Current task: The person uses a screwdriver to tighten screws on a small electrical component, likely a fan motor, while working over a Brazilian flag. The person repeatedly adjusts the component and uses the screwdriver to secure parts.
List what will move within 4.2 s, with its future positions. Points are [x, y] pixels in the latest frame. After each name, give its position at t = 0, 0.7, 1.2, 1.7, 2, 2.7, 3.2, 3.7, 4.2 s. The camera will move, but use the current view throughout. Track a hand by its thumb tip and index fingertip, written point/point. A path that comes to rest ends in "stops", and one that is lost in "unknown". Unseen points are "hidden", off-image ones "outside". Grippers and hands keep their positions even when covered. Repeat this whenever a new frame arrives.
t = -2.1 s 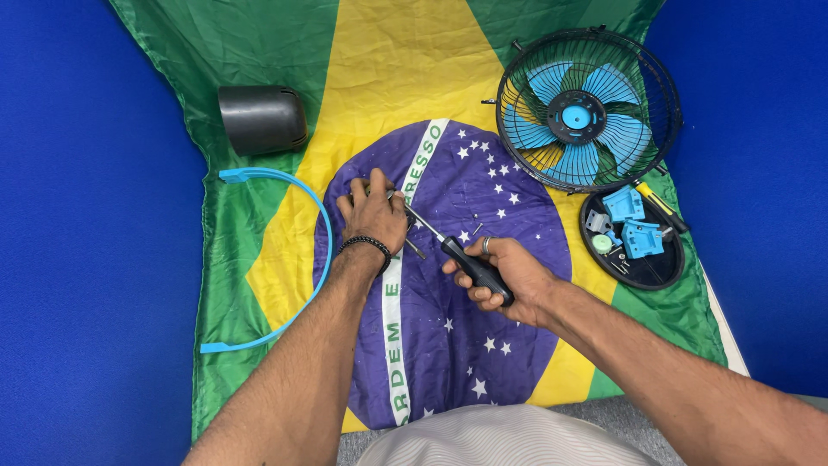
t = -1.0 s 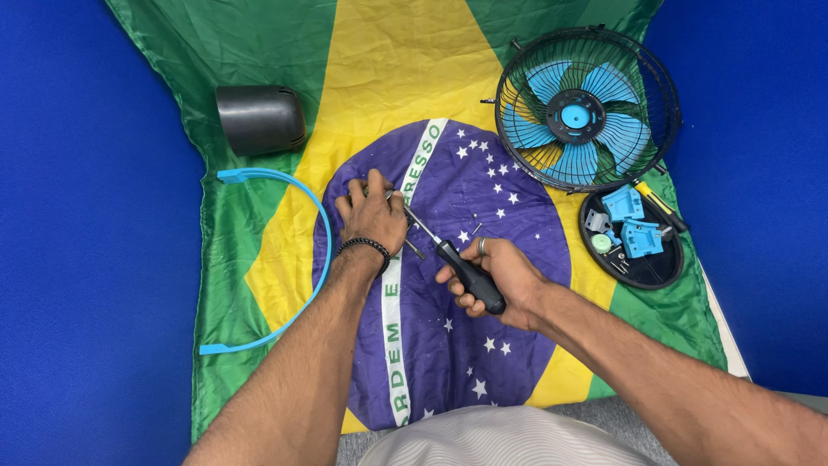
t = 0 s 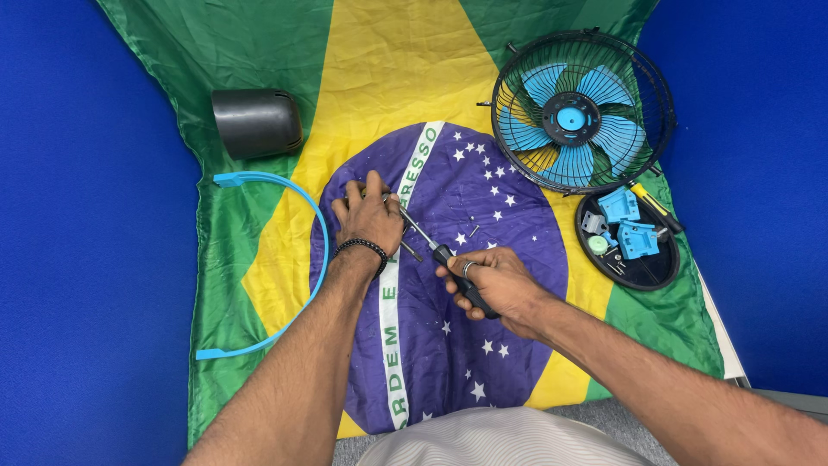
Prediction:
black-handled screwdriver: [445, 259] [447, 253] [450, 255] [454, 253] [455, 252] [449, 239] [483, 198] [456, 189] [442, 191]
metal fan motor: [384, 208] [385, 208] [383, 208] [383, 208] [382, 210] [385, 207] [422, 228] [441, 267] [443, 269]
left hand: [394, 197]/[387, 190] [395, 196]/[386, 189] [394, 197]/[384, 190] [396, 199]/[385, 191] [394, 200]/[385, 190] [400, 235]/[382, 180] [430, 234]/[425, 186] [441, 276]/[436, 233] [443, 271]/[440, 235]
right hand: [449, 262]/[439, 278] [440, 260]/[444, 272] [462, 250]/[442, 272] [468, 243]/[452, 265] [469, 247]/[446, 272] [459, 237]/[444, 257] [494, 214]/[504, 185] [439, 217]/[442, 168] [416, 200]/[447, 175]

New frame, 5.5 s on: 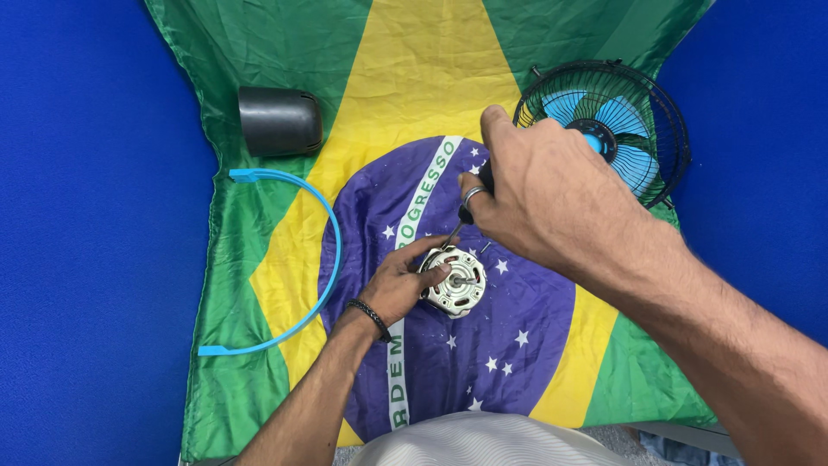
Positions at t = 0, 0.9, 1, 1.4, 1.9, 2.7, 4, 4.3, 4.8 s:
black-handled screwdriver: [467, 212] [455, 214] [456, 214] [458, 215] [467, 198] [469, 216] [496, 221] [502, 224] [487, 276]
metal fan motor: [453, 280] [450, 276] [451, 276] [452, 278] [455, 280] [453, 278] [456, 274] [428, 230] [416, 227]
left hand: [452, 270]/[455, 241] [449, 265]/[454, 238] [451, 267]/[454, 238] [454, 272]/[460, 240] [454, 273]/[461, 242] [453, 272]/[453, 240] [457, 266]/[452, 246] [438, 239]/[424, 201] [425, 244]/[418, 202]
right hand: [476, 184]/[514, 164] [449, 192]/[475, 167] [449, 190]/[476, 167] [453, 201]/[465, 171] [476, 220]/[464, 182] [464, 204]/[488, 187] [524, 226]/[544, 218] [513, 214]/[540, 249] [496, 269]/[473, 299]

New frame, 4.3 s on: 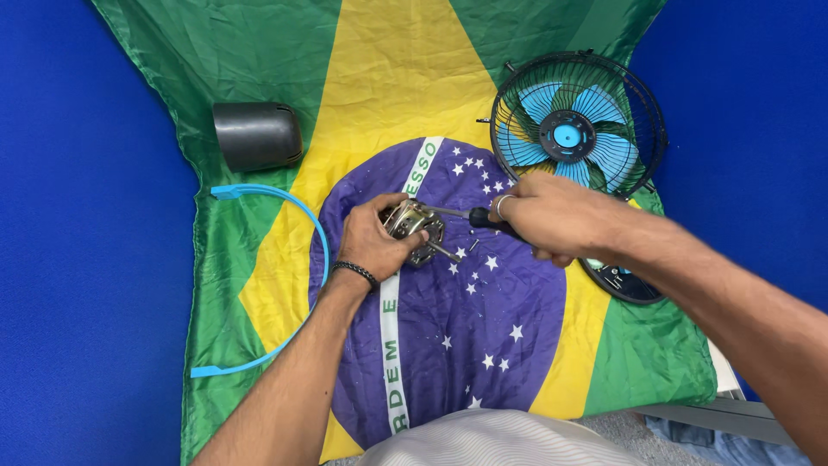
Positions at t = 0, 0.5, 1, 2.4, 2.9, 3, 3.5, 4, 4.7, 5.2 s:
black-handled screwdriver: [483, 217] [474, 270] [464, 270] [465, 270] [456, 268] [456, 268] [455, 266] [455, 270] [461, 266] [469, 263]
metal fan motor: [413, 229] [401, 227] stops
left hand: [423, 237]/[407, 201] [411, 243]/[401, 202] stops
right hand: [493, 207]/[522, 239] [482, 263]/[462, 294] [468, 267]/[467, 299] [477, 263]/[456, 300] [464, 264]/[468, 300] [462, 266]/[466, 301] [454, 272]/[454, 300] [451, 275]/[464, 302] [456, 279]/[471, 275] [481, 273]/[481, 281]

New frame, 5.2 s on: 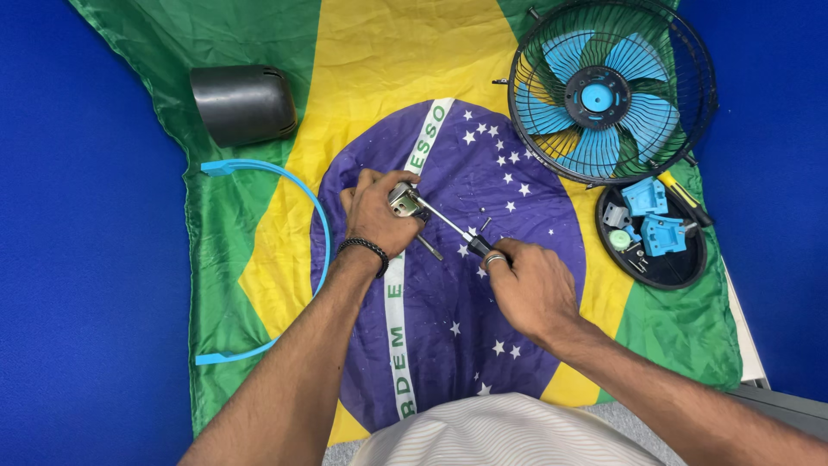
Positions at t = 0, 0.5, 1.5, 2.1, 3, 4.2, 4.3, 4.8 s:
black-handled screwdriver: [477, 246] [474, 251] [469, 257] [473, 252] [471, 254] [464, 257] stops
left hand: [413, 224]/[416, 183] [409, 229]/[418, 187] [414, 228]/[417, 183] [421, 225]/[407, 182] [417, 223]/[403, 186] stops
right hand: [491, 257]/[491, 264] [490, 260]/[482, 273] [472, 269]/[472, 268] [486, 254]/[475, 270] [485, 257]/[472, 267] [464, 273]/[465, 260] [462, 269]/[468, 253] [470, 270]/[466, 259]

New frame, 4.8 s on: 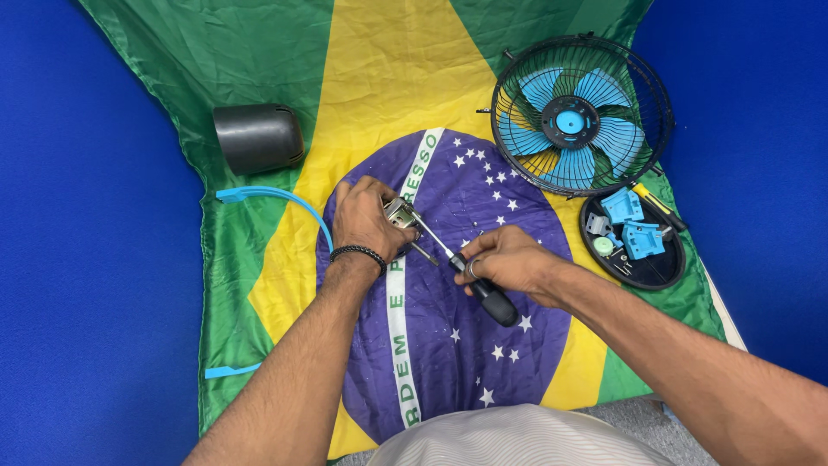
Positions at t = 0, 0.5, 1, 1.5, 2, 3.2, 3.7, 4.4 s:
right hand: [464, 275]/[460, 265] [465, 274]/[463, 262] [460, 273]/[459, 265] [462, 272]/[460, 263] [475, 265]/[460, 257] [456, 284]/[454, 255] [457, 255]/[445, 265] [458, 271]/[453, 267]

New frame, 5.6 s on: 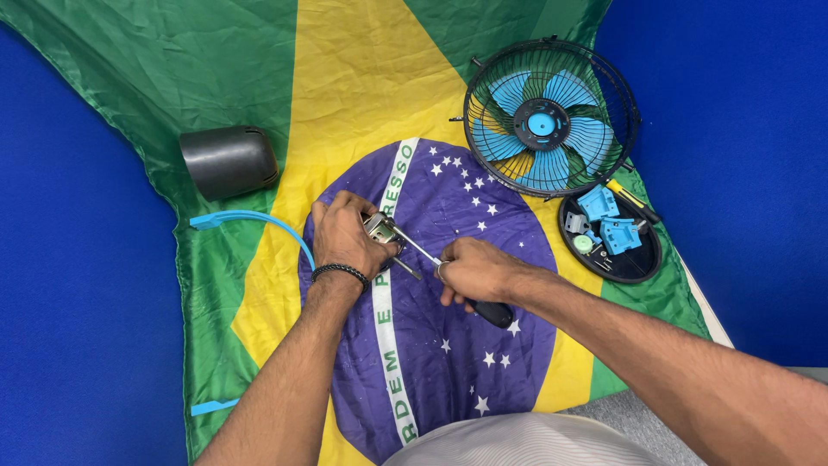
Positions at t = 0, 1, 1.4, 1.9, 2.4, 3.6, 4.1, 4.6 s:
black-handled screwdriver: [446, 272] [446, 273] [447, 270] [444, 274] [453, 274] [456, 279] [475, 281] [491, 282]
left hand: [390, 253]/[374, 217] [389, 250]/[374, 216] [389, 252]/[374, 216] [389, 252]/[373, 216] [390, 252]/[374, 216] [394, 257]/[370, 216] [385, 227]/[376, 223] [355, 226]/[370, 213]
right hand: [440, 272]/[442, 284] [448, 280]/[446, 280] [441, 276]/[445, 271] [444, 290]/[442, 277] [446, 270]/[437, 275] [443, 271]/[441, 283] [465, 272]/[459, 282] [485, 273]/[476, 283]

